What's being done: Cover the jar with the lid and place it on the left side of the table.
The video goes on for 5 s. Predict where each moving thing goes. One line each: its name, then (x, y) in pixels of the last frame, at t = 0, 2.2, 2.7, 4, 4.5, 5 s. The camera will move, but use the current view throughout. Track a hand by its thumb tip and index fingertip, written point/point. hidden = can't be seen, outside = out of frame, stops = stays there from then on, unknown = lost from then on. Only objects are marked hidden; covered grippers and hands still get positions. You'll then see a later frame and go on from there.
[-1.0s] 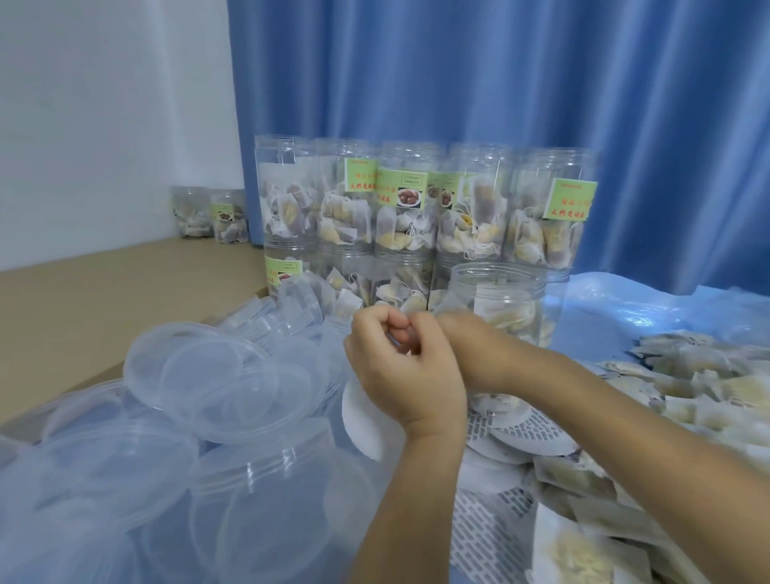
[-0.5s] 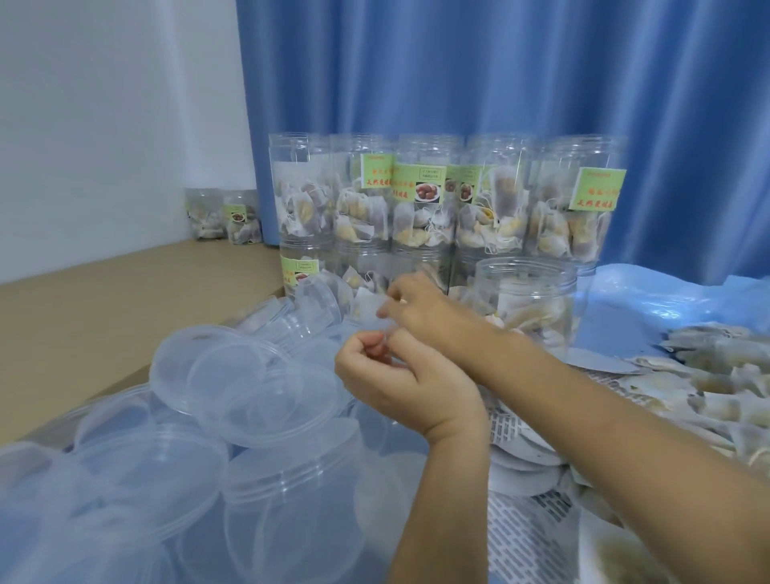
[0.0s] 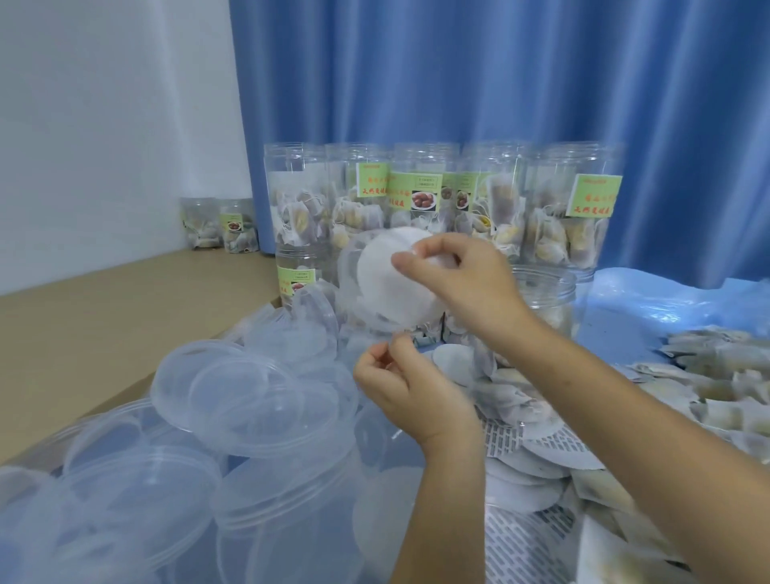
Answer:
clear jar of tea bags with green label: (527, 337) (527, 337) (527, 337) (562, 345) (573, 345) (551, 361)
clear plastic lid: (387, 281) (527, 312) (515, 270) (672, 342) (690, 348) (666, 364)
round white seal liner with printed side: (395, 277) (526, 312) hidden hidden hidden (678, 365)
left hand: (399, 331)/(402, 339) (435, 298)/(487, 295) (434, 316)/(452, 331) (445, 308)/(480, 308) (449, 313)/(473, 302) (426, 322)/(469, 319)
right hand: (390, 254)/(408, 263) (495, 356)/(501, 256) (467, 275)/(466, 262) (670, 408)/(652, 275) (680, 367)/(648, 274) (633, 439)/(611, 334)

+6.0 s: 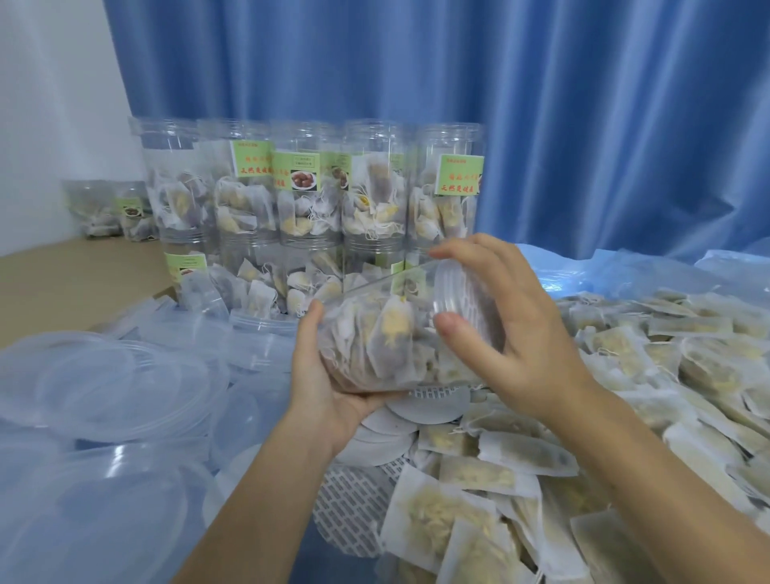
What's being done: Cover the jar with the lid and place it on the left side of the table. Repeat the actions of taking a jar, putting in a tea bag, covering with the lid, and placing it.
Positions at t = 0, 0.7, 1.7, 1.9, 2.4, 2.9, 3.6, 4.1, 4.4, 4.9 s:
clear jar of tea bags with green label: (403, 328) (412, 305) (135, 213) (15, 247) outside (153, 215) stops
clear plastic lid: (467, 313) (456, 230) outside outside outside (19, 150) hidden hidden hidden hidden
round white seal liner with printed side: (474, 312) (458, 223) outside outside outside (18, 147) hidden hidden hidden hidden
clear jar of tea bags with green label: (446, 185) (446, 185) (446, 185) (446, 185) (446, 185) (446, 185) (446, 185) (446, 185) (450, 186) (461, 164)
left hand: (324, 297)/(380, 312) (357, 306)/(399, 329) outside outside outside (27, 278)/(11, 180) (159, 136)/(208, 108) (467, 133)/(449, 104) (451, 181)/(420, 140) (457, 176)/(410, 123)
right hand: (436, 306)/(427, 246) (429, 353)/(450, 272) outside outside outside (19, 267)/(30, 265) (133, 77)/(128, 102) (459, 115)/(467, 126) (444, 169)/(460, 153) (472, 150)/(482, 125)

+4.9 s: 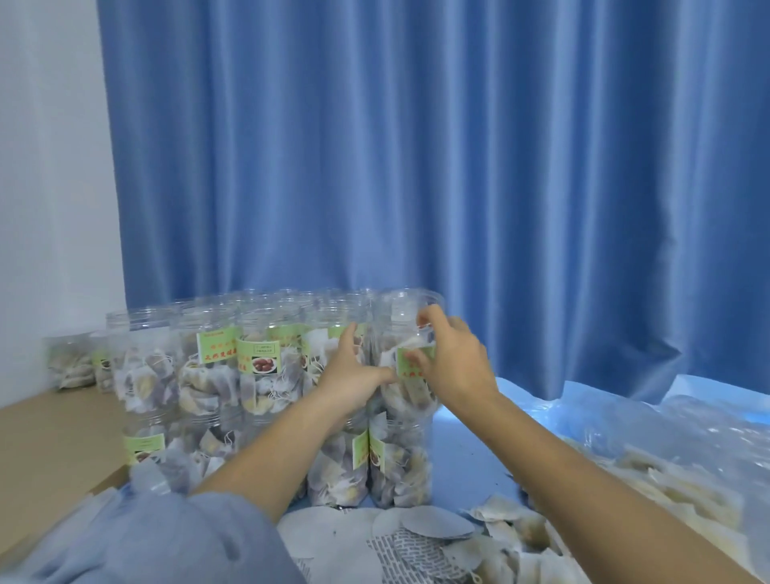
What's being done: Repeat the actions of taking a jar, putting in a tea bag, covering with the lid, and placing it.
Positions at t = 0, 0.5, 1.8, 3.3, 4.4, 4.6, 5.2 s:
clear jar of tea bags with green label: (407, 354) (405, 449) (321, 533) outside stops
clear plastic lid: hidden hidden hidden hidden (235, 574) (238, 534) (196, 535)
round white seal liner with printed side: hidden hidden hidden hidden (225, 543) (257, 544) outside
left hand: (400, 372)/(358, 317) (427, 477)/(359, 376) (366, 553)/(287, 488) (214, 548)/(194, 531) (210, 543)/(201, 537) (196, 519)/(188, 509) (168, 493)/(143, 509)
right hand: (413, 346)/(421, 323) (408, 438)/(429, 391) outside outside (296, 526)/(284, 455) (316, 522)/(312, 450) outside

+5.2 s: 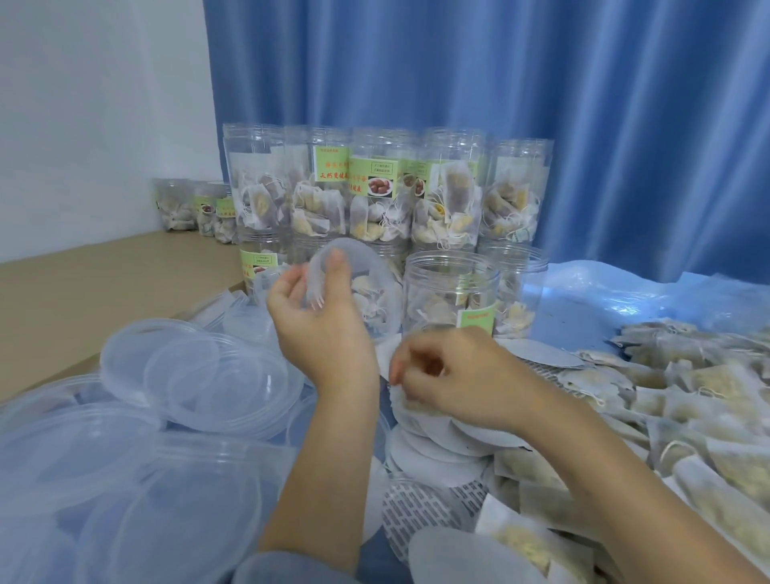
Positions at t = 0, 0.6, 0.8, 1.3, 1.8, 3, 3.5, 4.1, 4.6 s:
clear jar of tea bags with green label: (449, 313) (449, 313) (449, 313) (449, 313) (449, 313) (442, 341) (469, 289) (459, 316) (444, 300)
clear plastic lid: (354, 291) (363, 294) (368, 299) (341, 278) (409, 276) (443, 278) (541, 248) (526, 297) (464, 250)
round white seal liner with printed side: hidden hidden hidden (415, 314) (409, 276) (437, 273) hidden hidden (466, 244)
left hand: (330, 249)/(308, 259) (342, 254)/(349, 256) (351, 256)/(354, 260) (293, 257)/(310, 271) (375, 230)/(384, 237) (403, 336)/(401, 287) (418, 282)/(421, 296) (394, 301)/(402, 301) (354, 306)/(409, 316)
right hand: (400, 371)/(387, 384) (425, 431)/(412, 417) (425, 423)/(423, 419) (453, 287)/(437, 287) (459, 251)/(461, 208) (395, 305)/(397, 254) (505, 261)/(531, 184) (490, 325)/(506, 226) (455, 347)/(510, 203)

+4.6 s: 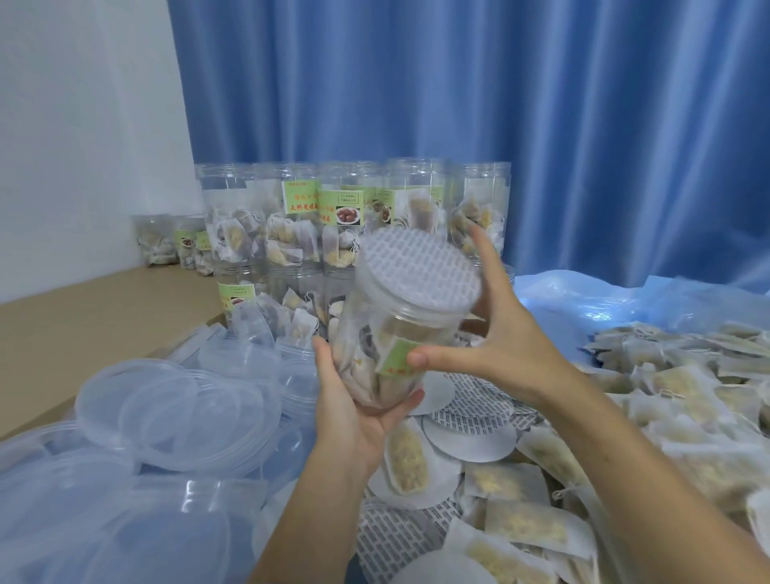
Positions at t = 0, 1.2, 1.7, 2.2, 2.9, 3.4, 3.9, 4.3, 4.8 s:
clear jar of tea bags with green label: (399, 323) (26, 209) outside (143, 255) hidden hidden hidden hidden hidden
clear plastic lid: (420, 273) (54, 124) outside (147, 222) hidden hidden hidden hidden hidden
round white seal liner with printed side: (421, 267) (53, 113) outside (146, 217) hidden hidden hidden hidden hidden
clear jar of tea bags with green label: (417, 202) (417, 202) (417, 202) (417, 202) (417, 202) (417, 202) (417, 205) (428, 192) (433, 283)
left hand: (322, 332)/(379, 338) (113, 263)/(101, 227) outside (139, 305)/(128, 275) (175, 254)/(206, 229) (451, 230)/(460, 214) (407, 226)/(376, 200) (418, 237)/(375, 197) (437, 325)/(387, 263)
right hand: (407, 369)/(457, 227) outside/(70, 209) outside (145, 303)/(161, 290) (181, 245)/(146, 222) (460, 226)/(443, 210) (413, 208)/(453, 137) (417, 199)/(448, 156) (418, 283)/(459, 220)

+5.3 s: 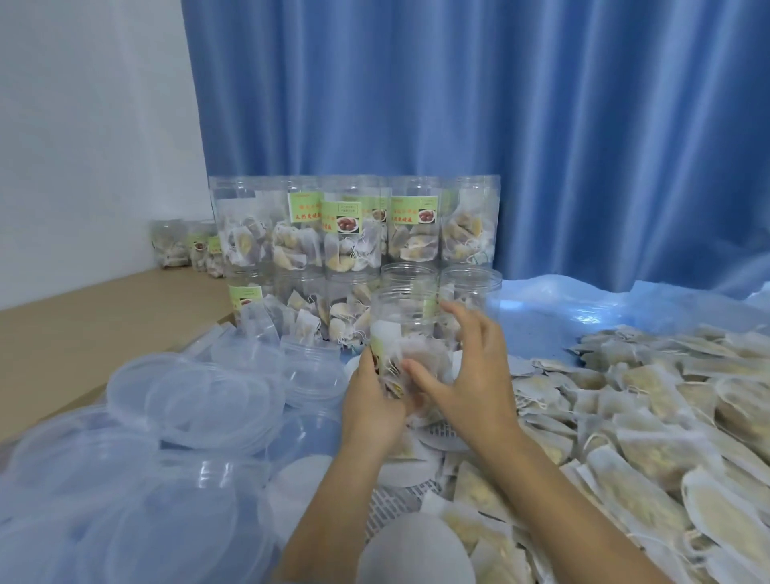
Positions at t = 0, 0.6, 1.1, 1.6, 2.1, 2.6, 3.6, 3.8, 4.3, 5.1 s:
round white seal liner with printed side: (416, 554) (416, 554) (416, 554) (416, 554) (416, 554) (416, 554) (432, 448) (433, 358) (383, 306) (416, 235)
white tea bag with string: (407, 448) (392, 445) (407, 268) (388, 337) (388, 337) hidden hidden hidden hidden hidden
clear jar of tea bags with green label: (411, 355) (400, 347) (392, 357) stops
clear plastic lid: hidden hidden hidden hidden hidden (345, 347) (314, 432) (332, 388) (386, 307) (412, 235)
left hand: (422, 390)/(390, 343) (372, 396)/(360, 353) (339, 374)/(349, 351) (302, 362)/(312, 342) (312, 358)/(313, 343) (354, 342)/(341, 332) (319, 429)/(313, 419) (324, 375)/(334, 374) (384, 286)/(379, 270) (446, 357)/(353, 291)
right hand: (405, 358)/(433, 305) (387, 441)/(396, 437) (404, 260)/(402, 252) (340, 396)/(344, 395) (361, 390)/(365, 392) (390, 379)/(395, 369) (441, 452)/(449, 455) (453, 369)/(454, 364) (399, 307)/(403, 265) (421, 245)/(390, 218)

